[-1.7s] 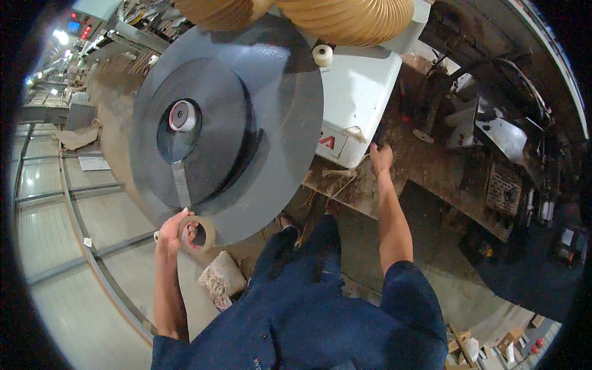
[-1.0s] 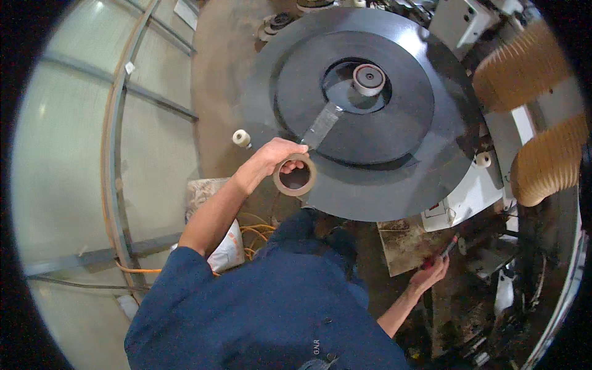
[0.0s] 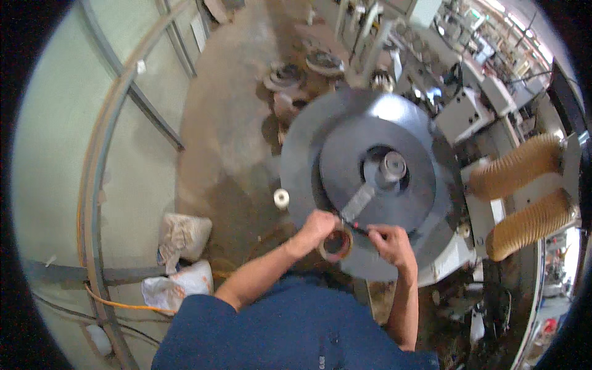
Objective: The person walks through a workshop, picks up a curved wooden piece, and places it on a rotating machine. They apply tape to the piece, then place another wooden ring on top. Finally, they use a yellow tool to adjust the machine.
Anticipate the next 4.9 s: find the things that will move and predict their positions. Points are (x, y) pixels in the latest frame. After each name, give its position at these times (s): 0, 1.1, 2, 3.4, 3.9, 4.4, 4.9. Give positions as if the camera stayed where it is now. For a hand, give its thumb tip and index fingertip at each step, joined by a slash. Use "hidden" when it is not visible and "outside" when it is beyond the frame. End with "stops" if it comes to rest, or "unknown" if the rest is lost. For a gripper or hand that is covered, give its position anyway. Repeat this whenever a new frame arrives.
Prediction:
roll of clear packing tape: (335, 244) (362, 255) (417, 288) hidden hidden hidden hidden
red and black utility knife: (357, 226) (389, 231) (438, 298) (411, 295) (339, 243) (344, 243) (345, 241)
left hand: (335, 224)/(335, 228) (365, 250)/(366, 251) (416, 301)/(428, 294) (414, 306)/(413, 300) (340, 252)/(339, 246) (331, 255)/(344, 236) (325, 254)/(347, 233)
right hand: (374, 232)/(373, 227) (373, 254)/(379, 245) (422, 300)/(424, 302) (397, 307)/(401, 305) (376, 244)/(381, 238) (361, 241)/(365, 239) (359, 244)/(361, 242)

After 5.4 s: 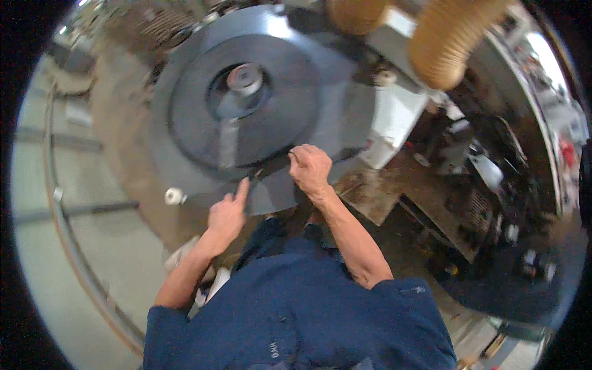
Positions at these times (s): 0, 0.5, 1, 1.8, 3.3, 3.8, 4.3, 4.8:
red and black utility knife: (244, 185) (275, 193) (284, 199) (209, 168) (204, 131) (184, 124) (190, 117) (195, 118)
short black banding offcut: (292, 154) (405, 191) hidden hidden hidden hidden hidden hidden
left hand: (238, 211)/(245, 179) (267, 206)/(272, 183) (284, 214)/(282, 193) (215, 184)/(202, 162) (204, 141)/(199, 136) (189, 131)/(197, 116) (193, 122)/(199, 113) (194, 126)/(199, 117)
right hand: (295, 157)/(294, 155) (413, 201)/(414, 193) (503, 103)/(505, 94) (232, 96)/(227, 93) (231, 101)/(230, 102) (234, 102)/(232, 104) (236, 107)/(234, 106) (237, 107)/(236, 105)

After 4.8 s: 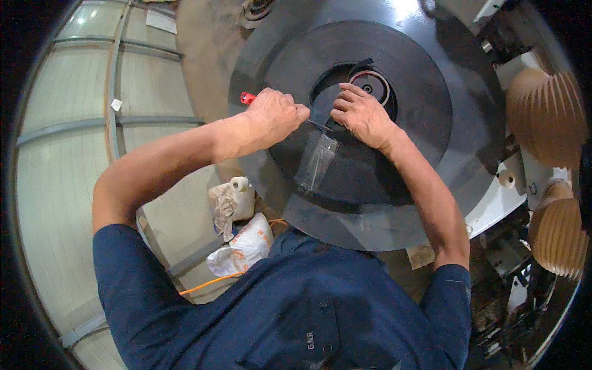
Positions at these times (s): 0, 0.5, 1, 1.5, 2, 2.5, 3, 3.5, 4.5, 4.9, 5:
red and black utility knife: (285, 112) (279, 106) (279, 83) (344, 133) (367, 222) (424, 248) (434, 253) (447, 228) hidden hidden hidden
longer black banding offcut: (361, 66) (355, 70) (345, 123) (454, 245) (563, 292) hidden hidden hidden hidden hidden hidden
left hand: (282, 121)/(291, 112) (284, 121)/(292, 111) (286, 109)/(293, 99) (339, 142)/(331, 128) (364, 232)/(369, 218) (415, 260)/(422, 246) (422, 258)/(435, 238) (329, 203)/(358, 148) (340, 202)/(367, 153) (305, 193)/(351, 156) (298, 181)/(344, 153)
right hand: (341, 119)/(340, 115) (345, 122)/(343, 117) (361, 125)/(355, 117) (477, 240)/(474, 240) unknown

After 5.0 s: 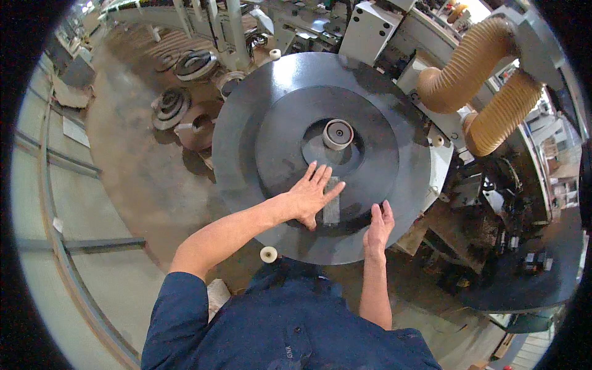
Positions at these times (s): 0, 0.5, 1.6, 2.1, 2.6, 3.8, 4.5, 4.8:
black edge banding roll: (327, 154) (326, 148) (184, 142) (141, 246) (135, 248) (110, 188) (106, 149) (104, 137)
left hand: (312, 227)/(342, 183) (315, 220)/(351, 175) (164, 230)/(155, 141) (127, 230)/(135, 222) (134, 263)/(144, 266) (104, 180)/(111, 182) (96, 152)/(101, 156) (96, 135)/(100, 140)
right hand: (377, 205)/(384, 201) (396, 202)/(371, 192) (141, 60)/(154, 70) (33, 172)/(31, 139) unknown

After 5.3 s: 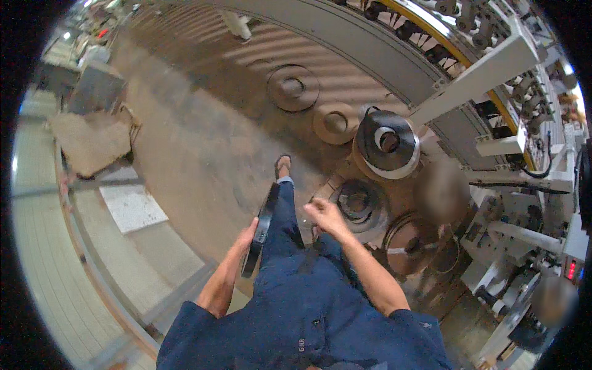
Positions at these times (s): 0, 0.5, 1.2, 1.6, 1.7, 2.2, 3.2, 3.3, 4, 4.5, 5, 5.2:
black edge banding roll: (261, 229) (272, 153) (293, 88) (302, 85) stops
brown edge banding roll: (413, 245) (413, 245) (413, 245) (413, 245) (413, 245) (413, 245) (412, 246) (410, 244) (432, 271) (425, 347) (413, 361) (428, 364)
left hand: (253, 219)/(262, 231) (280, 160)/(277, 147) (292, 106)/(300, 88) (291, 152)/(288, 151) (277, 170)/(274, 167) (263, 193)/(266, 182) (383, 269)/(404, 259) (384, 265)/(404, 257) (423, 283)/(433, 267) (428, 358)/(424, 342) outside outside/(449, 366)
right hand: (306, 207)/(311, 204) (296, 154)/(299, 157) (309, 92)/(313, 92) (312, 173)/(316, 178) (317, 202)/(316, 208) (274, 249)/(288, 268) (242, 312)/(237, 308) (246, 314)/(241, 311) (282, 339)/(278, 335) (372, 329)/(366, 323) (394, 364)/(395, 354) outside/(403, 369)

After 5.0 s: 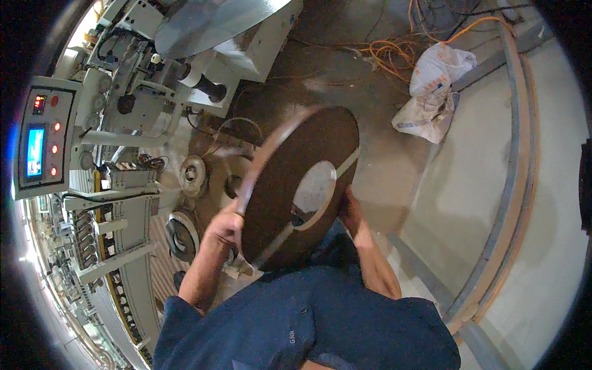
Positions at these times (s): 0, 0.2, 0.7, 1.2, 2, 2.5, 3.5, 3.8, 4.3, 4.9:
brown edge banding roll: (301, 188) (304, 147) (288, 64) (263, 28) (262, 23) (259, 16) (270, 30) (268, 28) stops
left hand: (240, 225)/(262, 194) (227, 158)/(242, 144) (216, 96)/(228, 93) (190, 48)/(203, 48) (189, 57)/(198, 39) (194, 38)/(196, 32) (229, 81)/(232, 75) (233, 73)/(237, 67) (235, 71)/(238, 64) (229, 69)/(235, 63)
right hand: (347, 188)/(337, 185) (378, 153)/(370, 152) (364, 35)/(362, 39) outside outside outside outside outside outside outside

